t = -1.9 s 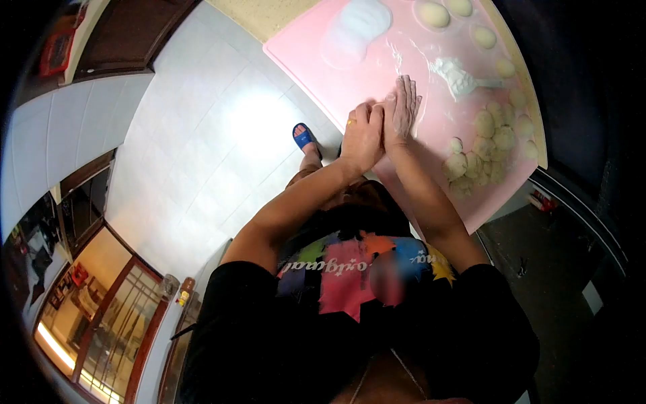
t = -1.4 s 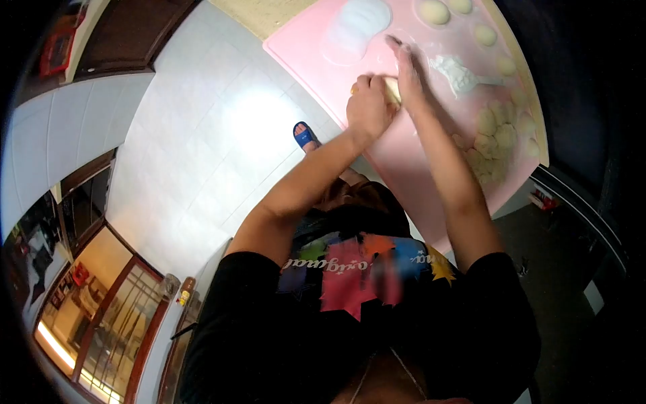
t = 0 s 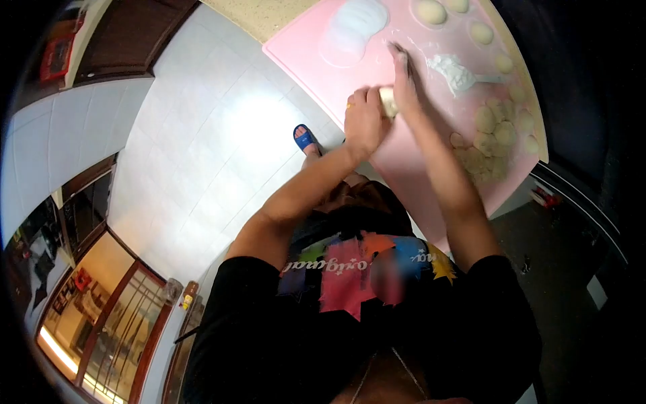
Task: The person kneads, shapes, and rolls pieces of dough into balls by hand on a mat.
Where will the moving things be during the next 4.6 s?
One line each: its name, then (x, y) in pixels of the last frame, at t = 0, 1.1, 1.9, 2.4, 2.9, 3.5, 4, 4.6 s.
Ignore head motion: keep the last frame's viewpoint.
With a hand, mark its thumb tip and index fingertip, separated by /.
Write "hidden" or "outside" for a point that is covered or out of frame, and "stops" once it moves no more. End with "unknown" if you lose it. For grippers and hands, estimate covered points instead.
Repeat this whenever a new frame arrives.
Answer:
pale dough ball: (387, 101) (383, 89) (381, 87) (379, 86) (378, 108) (385, 102) (390, 96) (388, 87)
left hand: (384, 117)/(379, 89) (387, 107)/(373, 83) (383, 104)/(368, 79) (380, 100)/(367, 71) (384, 125)/(371, 89) (383, 125)/(376, 96) (390, 113)/(379, 85) (391, 102)/(376, 77)
right hand: (387, 65)/(391, 48) (377, 57)/(382, 35) (373, 45)/(366, 31) (372, 51)/(376, 31) (379, 71)/(388, 52) (385, 82)/(397, 65) (386, 63)/(389, 47) (372, 55)/(382, 35)

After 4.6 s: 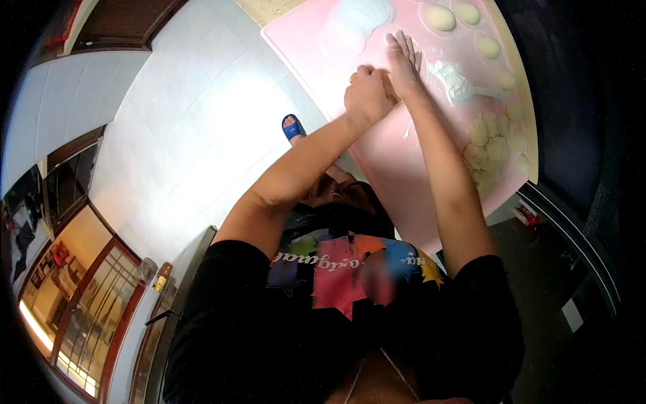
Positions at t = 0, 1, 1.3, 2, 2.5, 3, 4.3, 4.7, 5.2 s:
pale dough ball: (392, 89) (392, 92) (392, 93) (395, 91) (383, 93) (377, 108) (377, 114) (425, 89) hidden
white plastic spoon: (472, 91) (472, 91) (472, 91) (472, 91) (472, 91) (472, 91) (472, 91) (472, 91) (488, 92)
left hand: (393, 104)/(381, 76) (373, 123)/(371, 93) (388, 103)/(380, 73) (393, 105)/(383, 72) (386, 109)/(378, 77) (378, 127)/(374, 93) (373, 130)/(373, 96) (331, 71)/(319, 43) (326, 63)/(317, 37)
right hand: (381, 55)/(393, 36) (383, 75)/(395, 59) (381, 50)/(396, 32) (393, 47)/(394, 32) (390, 60)/(403, 44) (386, 80)/(400, 63) (389, 85)/(380, 69) (443, 67)/(430, 66) (429, 67)/(452, 53)

